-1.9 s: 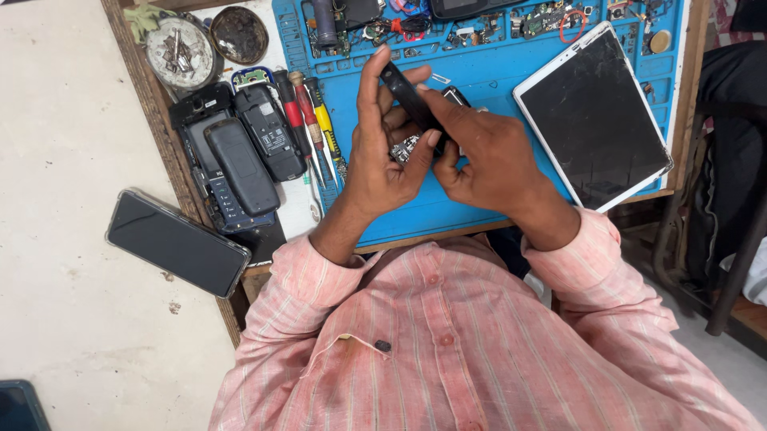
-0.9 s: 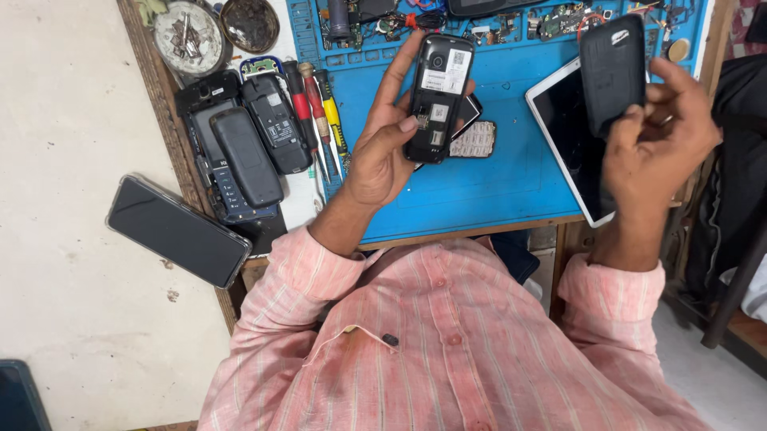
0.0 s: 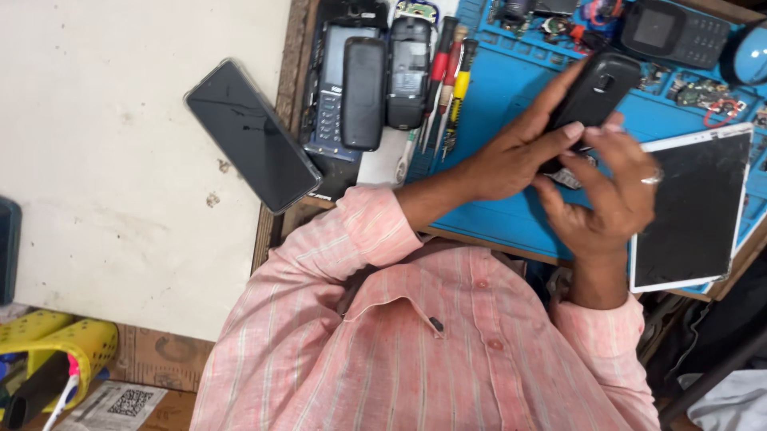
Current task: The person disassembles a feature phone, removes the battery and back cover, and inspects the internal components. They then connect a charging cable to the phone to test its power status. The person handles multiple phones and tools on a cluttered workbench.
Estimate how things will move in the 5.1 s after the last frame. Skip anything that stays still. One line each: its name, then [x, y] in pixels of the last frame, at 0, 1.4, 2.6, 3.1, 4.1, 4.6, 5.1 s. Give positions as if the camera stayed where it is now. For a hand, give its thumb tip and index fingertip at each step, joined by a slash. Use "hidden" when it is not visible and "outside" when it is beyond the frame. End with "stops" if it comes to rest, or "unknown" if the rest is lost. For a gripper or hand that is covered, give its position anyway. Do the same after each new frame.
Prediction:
black feature phone with white label: [582, 101] [745, 212] [748, 159] outside stops
black back cover with camera hole: [596, 98] [746, 203] [754, 156] outside stops
blue back cover: [416, 7] [416, 7] [416, 7] [416, 7] [527, 88] [468, 70] [491, 87]
green circuit board with screen: [415, 12] [415, 12] [415, 12] [415, 12] [544, 62] [504, 67] [495, 101]
black rear phone frame with label: [409, 73] [409, 73] [391, 42] [379, 23] hidden hidden hidden
dark grey back cover: [362, 93] [362, 93] [380, 48] [369, 28] hidden hidden hidden
left hand: [581, 134]/[587, 63] [504, 135]/[524, 61] [393, 66]/outside [375, 50]/outside [391, 66]/outside [393, 69]/[376, 8] [414, 82]/[377, 16]
right hand: [533, 177]/[572, 151] outside/[765, 184] [742, 155]/[742, 151] [412, 105]/outside [573, 139]/[518, 24] [458, 136]/[515, 4] [467, 155]/[489, 49]

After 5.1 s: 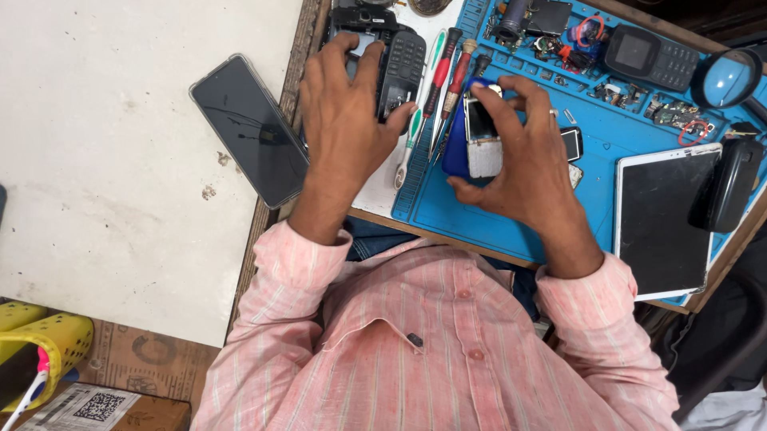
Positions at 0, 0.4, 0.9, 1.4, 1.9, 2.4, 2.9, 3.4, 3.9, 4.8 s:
green circuit board with screen: [483, 132] [496, 131] [521, 117] [592, 100] [608, 105] [584, 114] [584, 120] [584, 128] [578, 127] [523, 135]
black front housing with keypad: [401, 74] [401, 74] [401, 74] [401, 74] [424, 63] [386, 46] [465, 131] [470, 113] [472, 109] [473, 133]
dark grey back cover: hidden hidden [322, 71] [311, 75] [327, 95] stops
left hand: [408, 109]/[378, 46] [406, 102]/[380, 42] [397, 124]/[381, 55] [392, 139]/[375, 58] [384, 114]/[389, 55] [320, 73]/[343, 33] [407, 108]/[435, 93] [430, 101]/[445, 82] [435, 112]/[446, 71] [440, 101]/[463, 77]
right hand: [455, 181]/[481, 85] [466, 181]/[510, 82] [509, 167]/[535, 114] [641, 131]/[597, 114] [632, 142]/[596, 122] [606, 149]/[564, 123] [605, 152]/[563, 126] [601, 158]/[558, 133] [596, 161]/[557, 136] [563, 155]/[538, 135]

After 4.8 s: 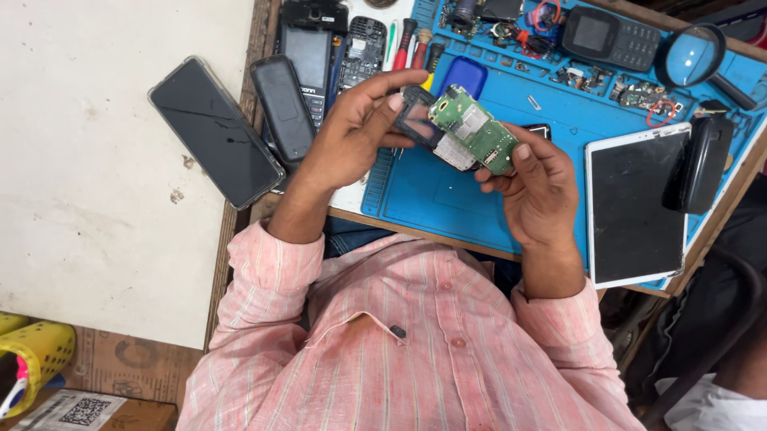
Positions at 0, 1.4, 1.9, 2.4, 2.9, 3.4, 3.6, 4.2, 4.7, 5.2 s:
green circuit board with screen: [475, 129] [443, 130] [445, 134] [442, 140] [343, 146] [251, 138] [252, 136] [327, 145] [442, 136] hidden
black front housing with keypad: [431, 129] [419, 106] [425, 108] [431, 106] [330, 119] [240, 110] [241, 108] [317, 115] [434, 126] hidden
black rear phone frame with label: [362, 54] [362, 54] [362, 54] [362, 54] [362, 54] [368, 80] [368, 74] [456, 80] [492, 114] [435, 131]
left hand: [399, 99]/[421, 74] [400, 103]/[427, 81] [426, 133]/[437, 82] [428, 136]/[435, 95] [361, 160]/[365, 123] [270, 150]/[249, 87] [273, 151]/[253, 86] [343, 164]/[339, 114] [455, 189]/[445, 103] [447, 185]/[435, 95]
right hand: [525, 146]/[500, 128] [448, 171]/[474, 118] [447, 171]/[474, 124] [471, 164]/[471, 145] [424, 188]/[422, 156] [376, 81]/[355, 32] [378, 87]/[364, 24] [482, 71]/[493, 59] [545, 125]/[519, 101] [442, 173]/[442, 138]

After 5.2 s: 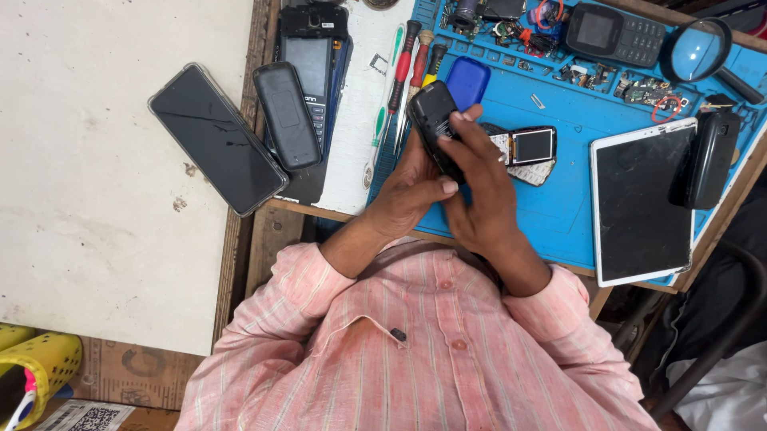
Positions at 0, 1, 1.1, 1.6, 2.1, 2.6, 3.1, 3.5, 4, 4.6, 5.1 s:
black rear phone frame with label: [440, 129] [455, 145] [454, 146] [448, 149] [450, 154] [472, 173] [481, 162] [488, 154] [516, 152] [539, 148] [533, 195]
dark grey back cover: [286, 116] [286, 116] [286, 116] [286, 116] [286, 116] [286, 116] [286, 116] [286, 116] [304, 95] [283, 100] [317, 119]
dark blue keypad phone housing: [310, 86] [310, 86] [310, 86] [310, 86] [310, 86] [310, 86] [310, 86] [310, 86] [310, 86] [304, 85] [340, 68]
left hand: [453, 187]/[440, 93] [464, 182]/[462, 115] [464, 182]/[461, 113] [465, 178]/[456, 110] [462, 165]/[459, 129] [467, 191]/[469, 168] [455, 189]/[464, 153] [437, 186]/[420, 128] [332, 143]/[315, 86] [294, 135]/[277, 76] [333, 152]/[309, 99]
right hand: [448, 174]/[448, 138] [455, 204]/[469, 102] [453, 202]/[468, 105] [454, 201]/[462, 107] [448, 204]/[464, 107] [488, 166]/[486, 143] [537, 146]/[541, 125] [540, 151]/[540, 127] [563, 150]/[560, 131] [588, 150]/[583, 133] [541, 184]/[538, 165]

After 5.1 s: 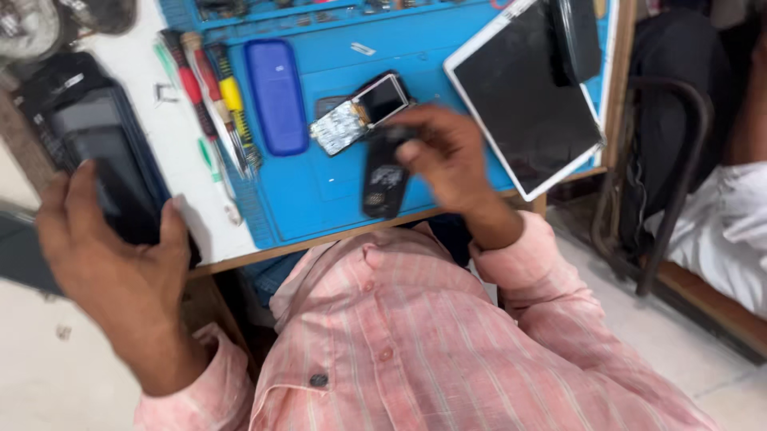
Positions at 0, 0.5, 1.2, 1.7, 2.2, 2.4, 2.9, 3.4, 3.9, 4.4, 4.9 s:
black rear phone frame with label: [387, 171] [331, 196] [188, 166] [255, 141] [249, 107] [240, 117] [205, 165] [107, 209] [17, 278] [366, 244] [361, 236]
dark grey back cover: [117, 198] [119, 188] [119, 188] [119, 188] [119, 188] [119, 188] [119, 188] [119, 188] [119, 188] [119, 188] [177, 202]
dark blue keypad phone housing: [96, 138] [95, 133] [95, 133] [95, 133] [95, 133] [95, 133] [95, 133] [95, 133] [95, 133] [95, 133] [154, 200]
opened phone with exposed white keypad and screen: [360, 114] [360, 114] [360, 114] [432, 21] [513, 6] [506, 15] [460, 65] [407, 106] [412, 126] hidden hidden
left hand: [174, 214]/[99, 179] [323, 213]/[314, 190] [241, 199]/[204, 177] [289, 174]/[246, 129] [281, 136]/[226, 91] [270, 143]/[204, 100] [229, 179]/[187, 150] [138, 231]/[115, 201] [63, 287]/[21, 259] [357, 264]/[362, 226] [354, 259]/[357, 223]
right hand: [405, 146]/[397, 126] [407, 156]/[411, 116] [442, 101]/[462, 47] [444, 60]/[444, 33] outside/[497, 3] outside/[487, 8] [518, 48]/[460, 59] [419, 135]/[428, 85] [425, 150]/[421, 103] [271, 183]/[207, 140] [219, 179]/[124, 174]

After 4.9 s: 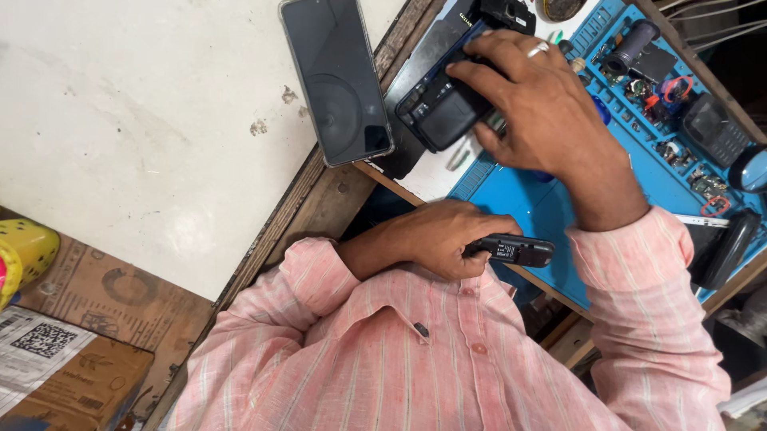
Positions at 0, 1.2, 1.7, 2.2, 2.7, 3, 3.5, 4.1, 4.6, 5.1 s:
blue back cover: [598, 113] [598, 113] [598, 113] [598, 113] [598, 113] [598, 113] [603, 149] [568, 167] [610, 139] [594, 171]
black rear phone frame with label: [509, 250] [515, 243] [506, 228] [507, 176] [502, 169] [495, 151] [517, 134] [571, 127] [589, 127] [563, 110]
dark grey back cover: [458, 113] [518, 95] stops
dark blue keypad phone housing: [429, 93] [520, 46] stops
phone battery: hidden hidden hidden hidden [736, 172] [655, 203] [688, 174] [688, 174] [688, 181] [720, 230]
left hand: [483, 260]/[517, 240] [498, 255]/[521, 230] [493, 243]/[517, 211] [495, 206]/[513, 138] [494, 198]/[500, 140] [491, 190]/[499, 131] [511, 183]/[527, 107] [566, 179]/[566, 129] [591, 153]/[595, 95] [574, 113]/[573, 60]
right hand: [480, 127]/[456, 65] [540, 106]/[521, 60] [642, 123]/[666, 121] [623, 130]/[640, 128] [722, 172]/[703, 168] [614, 185]/[616, 195] [533, 192]/[548, 183] [518, 233]/[555, 210] [588, 187]/[635, 165] [667, 233]/[662, 220]

